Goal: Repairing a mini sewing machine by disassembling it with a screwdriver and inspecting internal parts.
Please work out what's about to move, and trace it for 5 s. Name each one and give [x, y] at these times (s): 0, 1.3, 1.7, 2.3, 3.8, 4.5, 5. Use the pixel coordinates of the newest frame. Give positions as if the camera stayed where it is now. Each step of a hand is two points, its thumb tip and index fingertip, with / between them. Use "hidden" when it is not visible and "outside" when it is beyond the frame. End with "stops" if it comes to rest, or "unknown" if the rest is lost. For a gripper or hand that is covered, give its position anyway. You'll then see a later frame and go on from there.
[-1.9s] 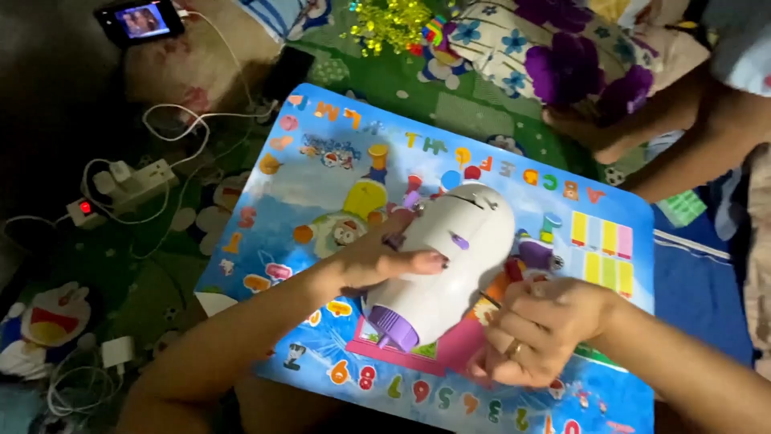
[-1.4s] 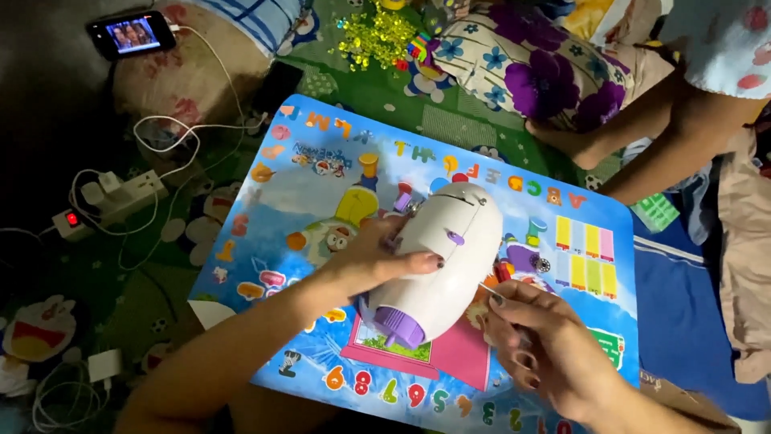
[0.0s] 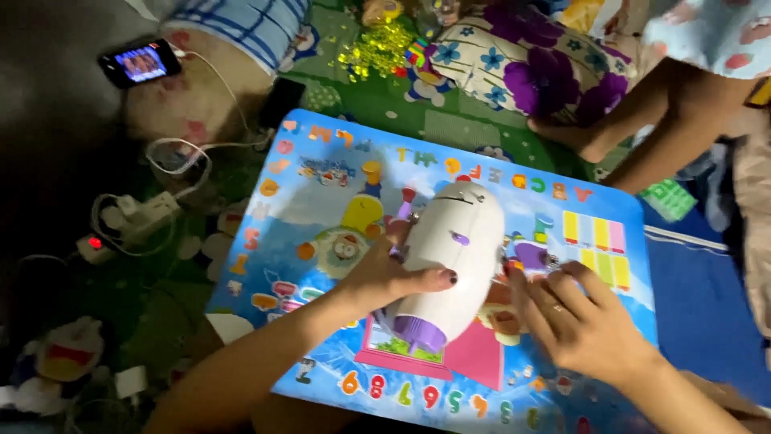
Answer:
white and purple mini sewing machine: [446, 268] [426, 295] [427, 293] [370, 275] [436, 305] [433, 314] [440, 315]
silver T-handle screwdriver: hidden [532, 353] [532, 353] [480, 325] [506, 323] [500, 348] [501, 339]
left hand: [444, 284]/[440, 232] [407, 284]/[403, 247] [391, 286]/[399, 242] [411, 345]/[365, 263] [357, 383]/[363, 292] [445, 393]/[395, 329] [431, 412]/[389, 326]

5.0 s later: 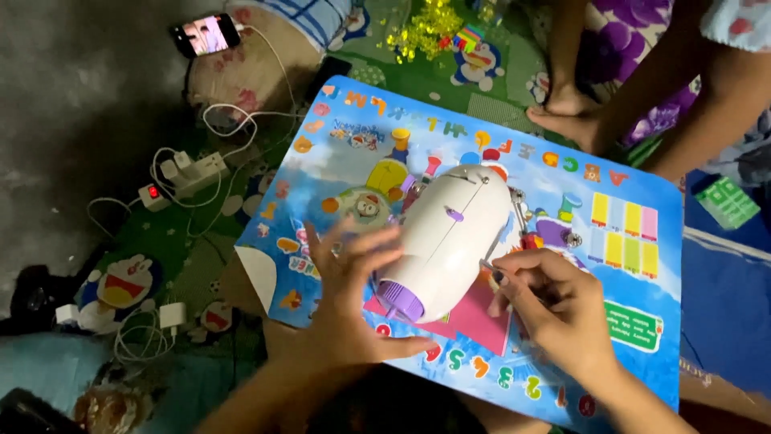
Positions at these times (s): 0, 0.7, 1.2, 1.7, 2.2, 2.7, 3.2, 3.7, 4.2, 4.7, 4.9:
white and purple mini sewing machine: [446, 244] [444, 237] [437, 229] [444, 223] [444, 231] [439, 228] [446, 220] [443, 228] [441, 230] [444, 216] [444, 218]
silver T-handle screwdriver: [504, 276] [503, 258] [507, 282] [510, 278] [514, 274] [525, 275] [522, 268] [495, 264] [510, 273] [492, 252] [486, 248]
left hand: [433, 330]/[399, 246] [447, 244]/[461, 238] [445, 240]/[459, 234] [438, 239]/[461, 230] [441, 246]/[462, 237] [441, 235]/[457, 233] [450, 248]/[464, 234] [437, 234]/[457, 238] [434, 236]/[454, 238] [439, 234]/[456, 231] [438, 233]/[456, 229]
right hand: [506, 284]/[497, 270] [503, 260]/[505, 254] [523, 254]/[515, 249] [530, 263]/[521, 249] [514, 285]/[515, 266] [551, 215]/[532, 261] [573, 233]/[556, 266] [492, 302]/[517, 291] [496, 254]/[488, 272] [507, 244]/[502, 242] [487, 244]/[498, 245]

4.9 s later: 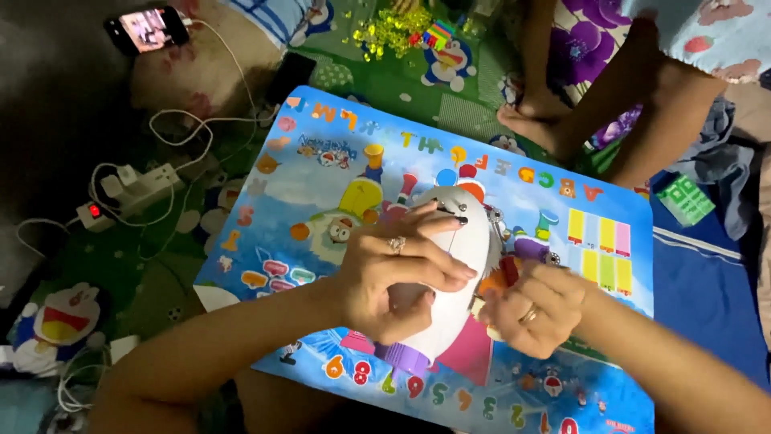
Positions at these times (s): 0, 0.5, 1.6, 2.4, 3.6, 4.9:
white and purple mini sewing machine: [436, 275] [430, 299] [424, 294] [422, 291] [422, 285] [449, 310]
silver T-handle screwdriver: [479, 301] [488, 317] [477, 345] [477, 339] [448, 360] [455, 361]
left hand: [429, 295]/[451, 294] [436, 407]/[381, 304] [370, 318]/[366, 239] [360, 302]/[370, 234] [368, 296]/[356, 266] [413, 333]/[394, 259]
right hand: [480, 297]/[492, 299] [503, 314]/[489, 319] [482, 372]/[485, 355] [483, 359]/[480, 339] [443, 361]/[439, 347] [453, 374]/[444, 362]

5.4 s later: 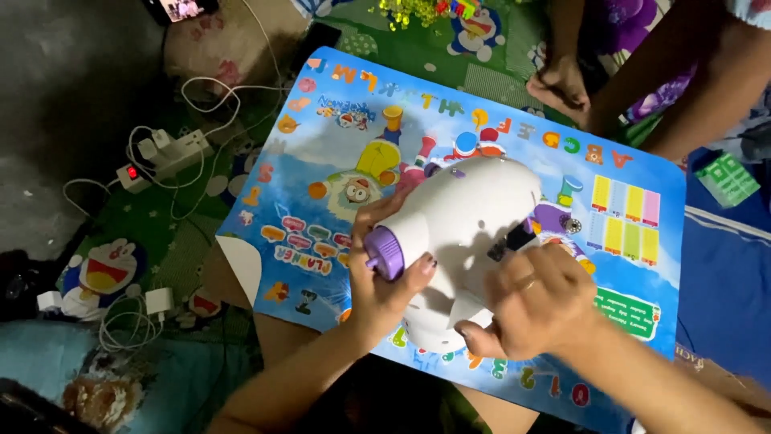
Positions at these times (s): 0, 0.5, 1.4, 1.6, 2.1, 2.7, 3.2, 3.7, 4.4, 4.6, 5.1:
white and purple mini sewing machine: [455, 247] [458, 246] [457, 243] [455, 244] [451, 239] [457, 237] [459, 243] [450, 242] [443, 227] [448, 221] [435, 231]
silver T-handle screwdriver: [486, 303] [501, 306] [502, 304] [498, 305] [490, 291] [496, 300] [489, 300] [496, 285] [489, 285] [519, 270] [493, 279]
left hand: [431, 261]/[392, 228] [445, 273]/[398, 216] [442, 275]/[394, 215] [441, 274]/[393, 216] [434, 262]/[387, 211] [433, 267]/[387, 220] [442, 273]/[392, 214] [429, 256]/[385, 206] [405, 248]/[364, 219] [407, 237]/[378, 192] [395, 255]/[375, 238]
right hand: [463, 321]/[492, 276] [517, 296]/[523, 286] [510, 307]/[543, 248] [507, 319]/[507, 292] [476, 309]/[507, 259] [489, 322]/[483, 289] [505, 304]/[490, 289] [488, 306]/[491, 255] [517, 318]/[498, 287] [531, 310]/[520, 267] [513, 311]/[505, 279]

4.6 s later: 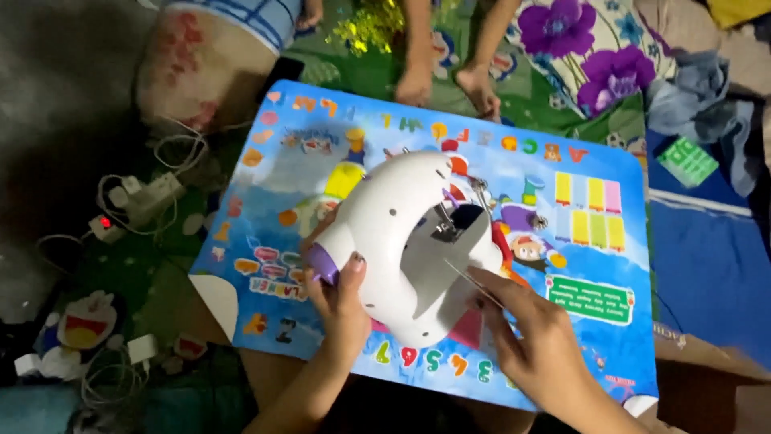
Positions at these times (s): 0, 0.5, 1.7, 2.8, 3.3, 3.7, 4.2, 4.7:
white and purple mini sewing machine: [400, 244] [398, 253] [412, 252] [434, 262] [429, 260] [425, 258] [402, 243] [430, 262]
silver T-handle screwdriver: [472, 282] [453, 293] [445, 309] [453, 325] [455, 322] [497, 296] [547, 265] [510, 280]
left hand: [360, 266]/[331, 225] [364, 281]/[339, 268] [374, 305]/[355, 270] [409, 317]/[372, 255] [408, 316]/[374, 250] [401, 315]/[367, 253] [377, 283]/[341, 227] [418, 324]/[376, 253]
right hand: [489, 319]/[471, 279] [475, 322]/[463, 292] [453, 324]/[443, 303] [456, 331]/[447, 341] [458, 328]/[453, 343] [426, 355]/[450, 343] [551, 276]/[566, 281] [509, 244]/[513, 243]

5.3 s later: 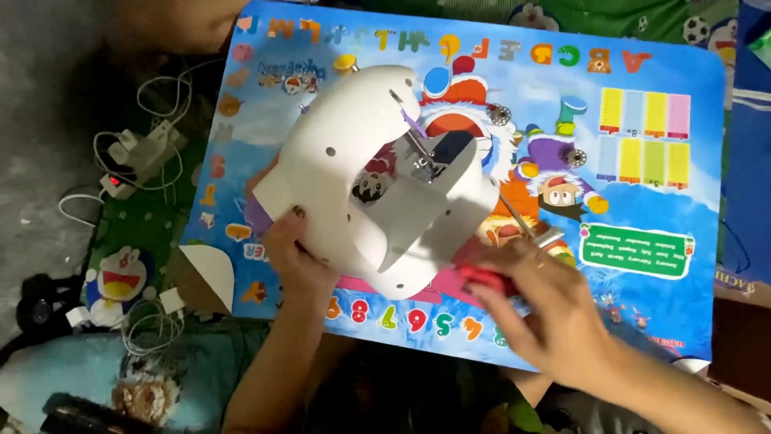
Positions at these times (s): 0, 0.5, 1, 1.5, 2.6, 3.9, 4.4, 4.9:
white and purple mini sewing machine: [367, 181] [384, 201] [384, 192] [390, 196] [387, 203] [398, 223] [398, 231] [392, 201]
red-handled screwdriver: [472, 275] [437, 274] [409, 271] [396, 268] [398, 264] [423, 283] [422, 299] [459, 293]
left hand: [307, 217]/[304, 194] [362, 233]/[326, 241] [347, 243]/[318, 230] [335, 256]/[324, 238] [339, 248]/[307, 177] [373, 271]/[327, 191] [378, 283]/[328, 199] [332, 241]/[303, 201]
right hand: [471, 286]/[473, 260] [434, 295]/[438, 268] [405, 286]/[413, 261] [397, 287]/[398, 264] [427, 290]/[415, 270] [462, 289]/[448, 273] [438, 309]/[434, 307] [456, 310]/[441, 279]

